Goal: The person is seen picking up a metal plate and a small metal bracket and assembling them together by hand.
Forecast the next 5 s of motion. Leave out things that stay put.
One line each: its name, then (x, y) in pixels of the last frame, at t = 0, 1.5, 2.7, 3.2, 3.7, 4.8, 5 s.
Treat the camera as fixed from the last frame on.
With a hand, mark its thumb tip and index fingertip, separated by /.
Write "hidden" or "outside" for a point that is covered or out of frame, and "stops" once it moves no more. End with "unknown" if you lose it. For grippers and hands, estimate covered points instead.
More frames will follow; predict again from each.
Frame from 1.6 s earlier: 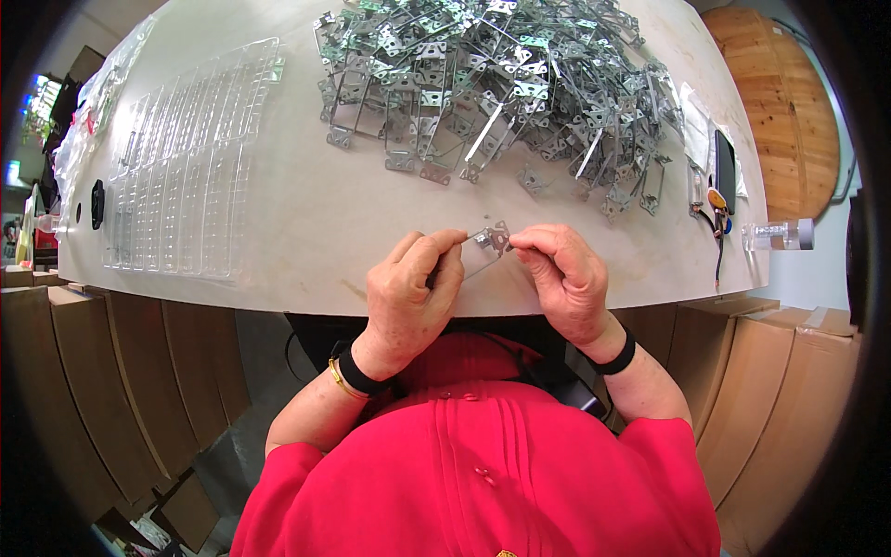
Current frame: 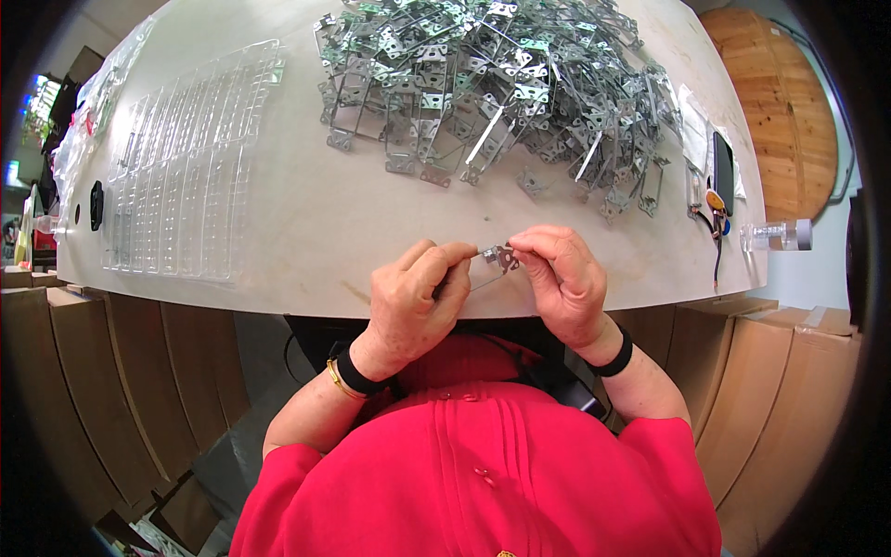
rectangular metal bracket: (473, 270) (476, 267) hidden (479, 266) (482, 256) (458, 237) (416, 241)
small thin metal pin: (510, 249) (511, 246) (509, 248) (522, 245) (519, 250) (531, 244) (531, 245)
right hand: (520, 252)/(520, 238) (518, 254)/(523, 238) (513, 253)/(517, 237) (528, 247)/(535, 239) (528, 242)/(531, 239) (541, 230)/(538, 231) (540, 232)/(539, 233)

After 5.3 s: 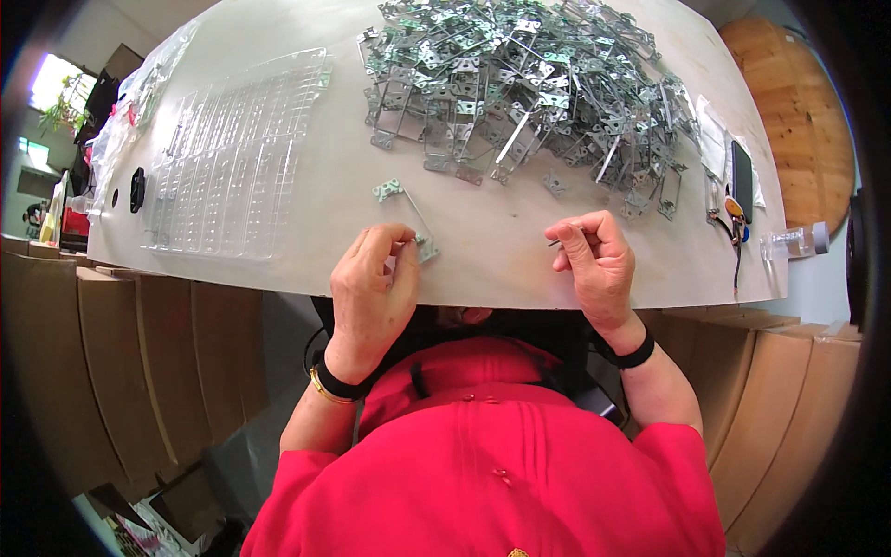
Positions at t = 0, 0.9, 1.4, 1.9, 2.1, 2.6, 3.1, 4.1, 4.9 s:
rectangular metal bracket: (405, 220) (386, 212) (387, 212) (391, 217) (337, 194) (129, 169) (166, 136) (176, 130) (178, 137)
small thin metal pin: (554, 242) (558, 245) (561, 243) (561, 243) (560, 241) (563, 229) (571, 228) (576, 232) (569, 242)
left hand: (407, 250)/(407, 231) (401, 243)/(389, 233) (396, 236)/(382, 244) (394, 234)/(378, 243) (351, 218)/(334, 229) (146, 175)/(146, 186) (167, 149)/(169, 149) (179, 147)/(181, 146) (173, 141)/(173, 144)
right hand: (563, 230)/(564, 232) (567, 231)/(571, 236) (570, 227)/(570, 233) (568, 225)/(571, 232) (569, 224)/(572, 231) (565, 201)/(572, 215) (577, 202)/(583, 216) stops

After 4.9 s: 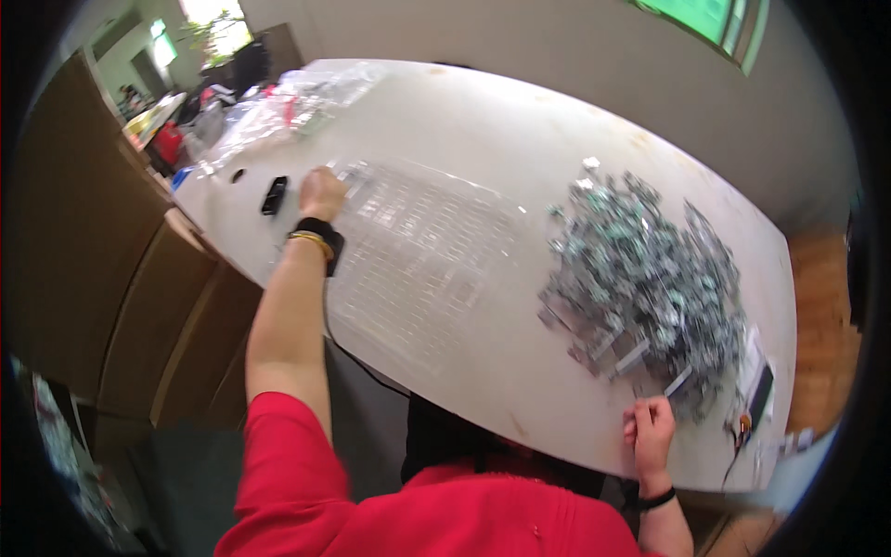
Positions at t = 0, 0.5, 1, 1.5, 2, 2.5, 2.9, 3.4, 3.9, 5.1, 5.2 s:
rectangular metal bracket: hidden hidden hidden hidden hidden hidden (634, 276) (565, 396) stops
small thin metal pin: (624, 422) (620, 427) (647, 445) (649, 449) (648, 452) (647, 453) (648, 451) (649, 446) (636, 440) stops
left hand: (330, 182)/(326, 183) (500, 262)/(490, 256) (606, 362)/(602, 351) (614, 306)/(606, 298) (606, 257)/(594, 253) (593, 257)/(588, 252) (618, 287)/(616, 283) (545, 408)/(551, 400) (525, 399)/(532, 383) (533, 405)/(544, 392) (532, 406)/(545, 392)
right hand: (638, 400)/(638, 410) (633, 411)/(629, 418) (658, 433)/(653, 438) (659, 442)/(652, 443) (658, 445)/(652, 446) (657, 446)/(651, 447) (656, 445)/(651, 446) (657, 440)/(653, 442) (639, 441)/(639, 436) stops

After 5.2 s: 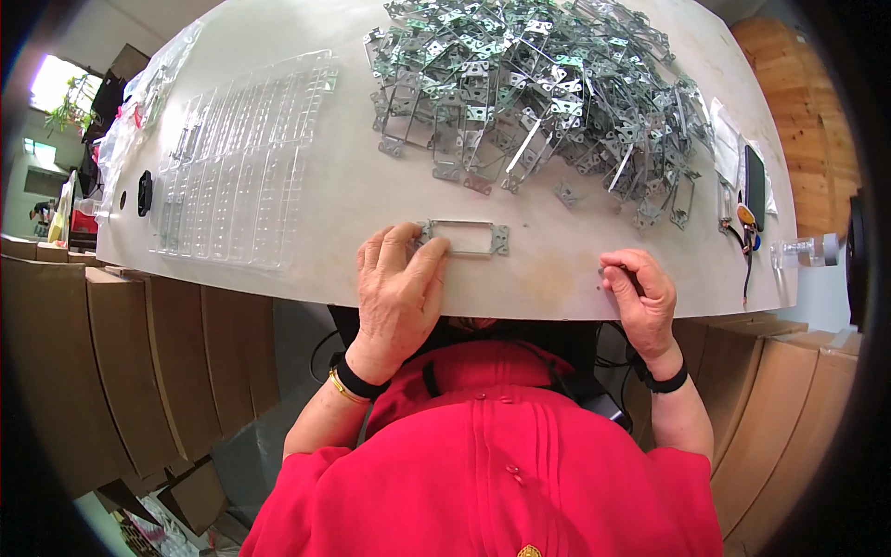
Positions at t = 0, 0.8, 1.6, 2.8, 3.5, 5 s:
rectangular metal bracket: (462, 238) (467, 244) (485, 253) (497, 256) (501, 261) (501, 262)
small thin metal pin: (603, 270) (603, 267) (604, 268) (559, 258) (550, 252) (546, 252)
left hand: (435, 263)/(439, 240) (435, 262)/(441, 252) (457, 244)/(448, 222) (467, 253)/(459, 231) (473, 254)/(467, 241) (473, 254)/(467, 241)
right hand: (608, 271)/(606, 260) (606, 269)/(605, 258) (604, 271)/(603, 248) (567, 262)/(570, 254) (562, 255)/(567, 249) (557, 258)/(559, 248)

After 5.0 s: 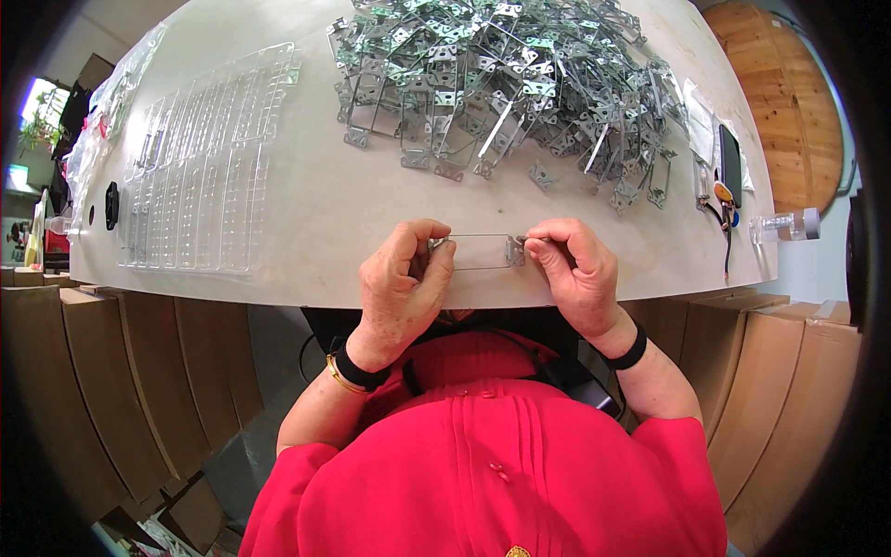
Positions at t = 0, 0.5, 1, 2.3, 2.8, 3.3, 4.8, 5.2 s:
small thin metal pin: (523, 238) (522, 238) (522, 238) (520, 247) (519, 248) (519, 248) (522, 245) (512, 261)
right hand: (534, 243)/(536, 233) (531, 244)/(535, 234) (533, 242)/(535, 232) (527, 254)/(533, 242) (526, 253)/(533, 243) (528, 252)/(530, 240) (527, 247)/(539, 242) (518, 267)/(532, 261)

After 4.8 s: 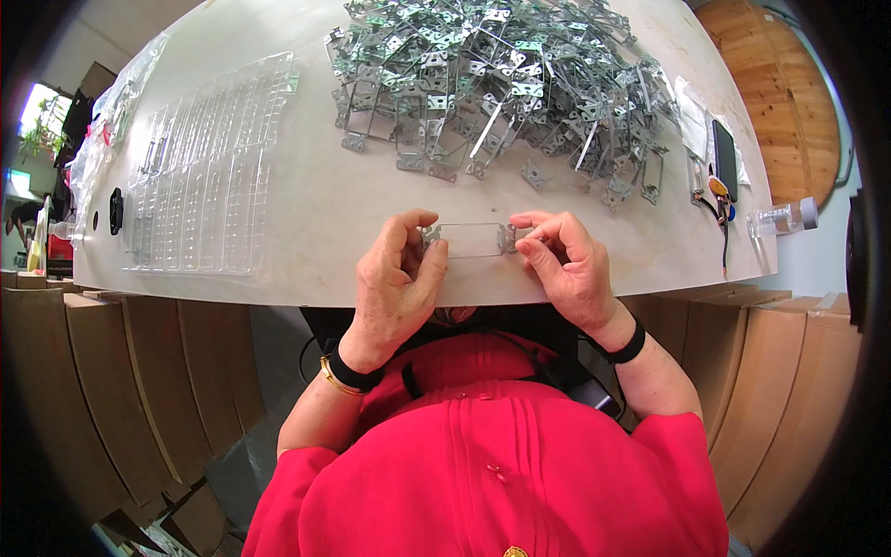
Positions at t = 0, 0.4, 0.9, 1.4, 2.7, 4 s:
rectangular metal bracket: (469, 240) (466, 242) (465, 235) (473, 243) (485, 252) (487, 260)
small thin metal pin: (517, 244) (507, 259) (500, 265) (511, 258) (533, 224) (520, 224)
left hand: (438, 245)/(432, 226) (439, 237)/(418, 202) (458, 238)/(434, 229) (451, 236)/(451, 217) (473, 276)/(483, 228) (481, 279)/(477, 234)
right hand: (521, 245)/(533, 240) (513, 265)/(527, 259) (506, 274)/(520, 263) (519, 257)/(526, 245) (538, 228)/(542, 213) (528, 226)/(527, 211)

